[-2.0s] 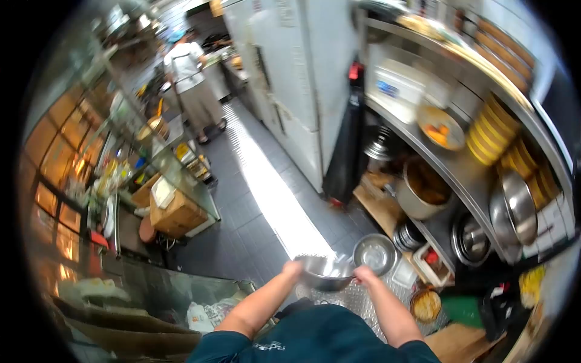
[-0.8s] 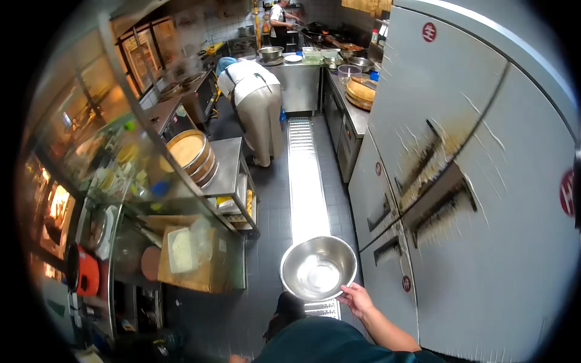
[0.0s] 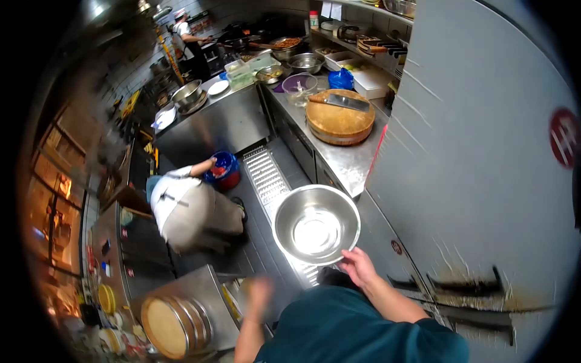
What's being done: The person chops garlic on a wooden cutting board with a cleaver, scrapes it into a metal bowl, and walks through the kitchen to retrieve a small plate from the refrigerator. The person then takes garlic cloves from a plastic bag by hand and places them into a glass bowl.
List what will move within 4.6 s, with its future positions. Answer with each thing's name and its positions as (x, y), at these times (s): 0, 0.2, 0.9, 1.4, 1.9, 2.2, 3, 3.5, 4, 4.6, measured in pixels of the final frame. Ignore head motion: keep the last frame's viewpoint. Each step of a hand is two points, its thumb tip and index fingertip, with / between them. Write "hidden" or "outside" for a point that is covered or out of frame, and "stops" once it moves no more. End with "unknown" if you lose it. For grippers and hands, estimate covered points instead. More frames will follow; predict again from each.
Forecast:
stainless steel mixing bowl: (316, 225) (319, 162) (355, 134) (357, 125) (358, 118) (354, 109) (360, 107) stops
cleaver with wooden handle: (340, 101) (340, 101) (340, 101) (343, 103) (356, 77) (365, 77) stops
blue plastic bag of garlic: (340, 80) (340, 80) (340, 80) (340, 80) (340, 80) (340, 80) (335, 49) (329, 63) (334, 73) (313, 63)
left hand: (269, 283)/(268, 281) (269, 276)/(269, 273) (291, 111)/(293, 105) (319, 103)/(321, 99) (350, 80)/(347, 78) (354, 67)/(351, 57) (333, 41)/(333, 43) (316, 45)/(319, 46) (314, 57)/(318, 57) (295, 52)/(298, 51)
right hand: (346, 251)/(341, 245) (339, 182)/(336, 178) (347, 144)/(352, 142) (350, 134)/(355, 133) (352, 126)/(356, 126) (346, 115)/(348, 115) (348, 91)/(357, 95) (354, 80)/(346, 71) (360, 89)/(353, 76) (339, 67)/(328, 66)

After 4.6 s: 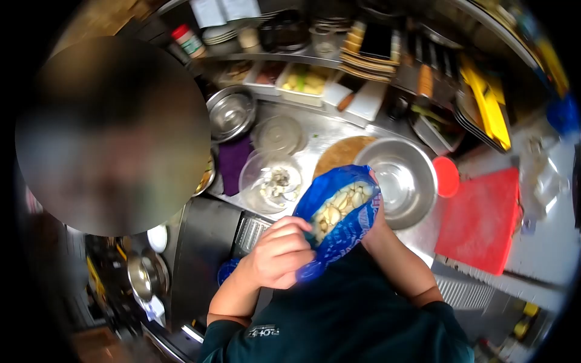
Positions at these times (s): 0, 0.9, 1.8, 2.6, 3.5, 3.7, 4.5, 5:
blue plastic bag of garlic: (338, 217) (187, 226) (178, 227) (170, 224) (167, 224) (169, 215) (321, 146) (330, 165)
left hand: (307, 260)/(314, 256) (172, 246)/(160, 240) (168, 242)/(164, 223) (158, 240)/(153, 220) (155, 242)/(150, 221) (156, 237)/(153, 217) (327, 179)/(341, 170) (340, 215)/(347, 194)
right hand: (374, 168)/(341, 171) (200, 200)/(193, 214) (192, 206)/(186, 218) (188, 205)/(180, 216) (182, 202)/(176, 214) (184, 190)/(176, 203) (375, 125)/(369, 127) (354, 170)/(349, 150)

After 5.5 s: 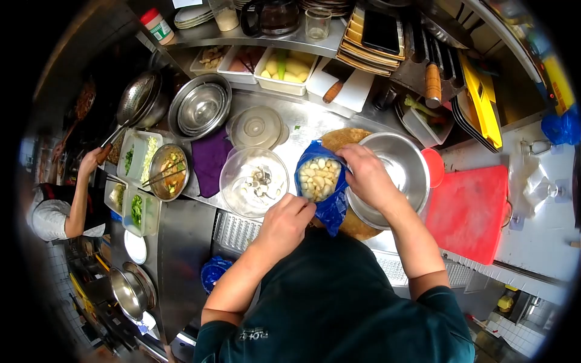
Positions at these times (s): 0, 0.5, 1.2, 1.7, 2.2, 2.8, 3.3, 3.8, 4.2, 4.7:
left hand: (302, 216)/(313, 207) (305, 222)/(312, 214) (299, 223)/(305, 214) (297, 220)/(302, 211) (306, 216)/(313, 209) (314, 224)/(320, 218) (322, 212)/(325, 208) (316, 187)/(320, 167) (296, 199)/(292, 190) (303, 210)/(298, 187)
right hand: (353, 168)/(342, 154) (325, 176)/(318, 169) (332, 193)/(328, 185) (349, 178)/(346, 165) (387, 226)/(385, 220) (350, 219)/(345, 211) (357, 197)/(359, 189) (352, 194)/(349, 175) (341, 188)/(332, 174) (321, 188)/(316, 181)

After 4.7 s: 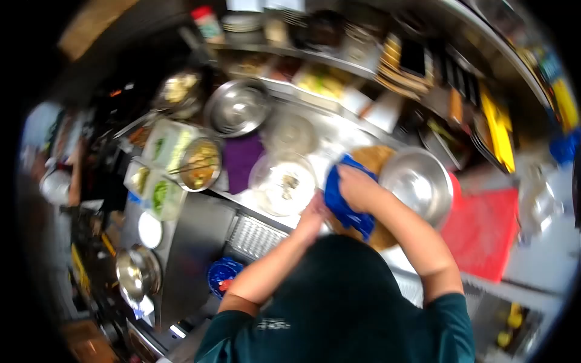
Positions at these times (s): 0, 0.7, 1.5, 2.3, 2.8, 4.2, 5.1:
handful of peeled garlic cloves: hidden hidden hidden hidden (360, 170) (274, 174) (265, 204)
left hand: (330, 213)/(327, 191) (330, 210)/(330, 185) (331, 208)/(331, 188) (312, 220)/(307, 199) (309, 219)/(308, 196) (239, 183)/(256, 163) (263, 200)/(275, 192)
right hand: (350, 194)/(345, 187) (352, 192)/(343, 179) (344, 196)/(342, 188) (342, 191)/(342, 191) (351, 171)/(348, 168) (291, 156)/(271, 154) (264, 198)/(257, 191)

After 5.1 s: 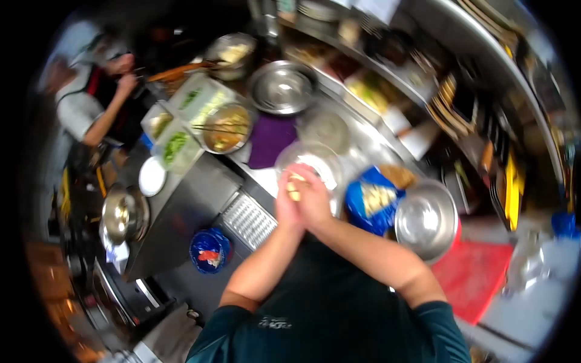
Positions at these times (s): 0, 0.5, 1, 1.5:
right hand: (295, 181)/(291, 172) (290, 197)/(290, 186) (292, 189)/(293, 180) (290, 187)/(293, 174)

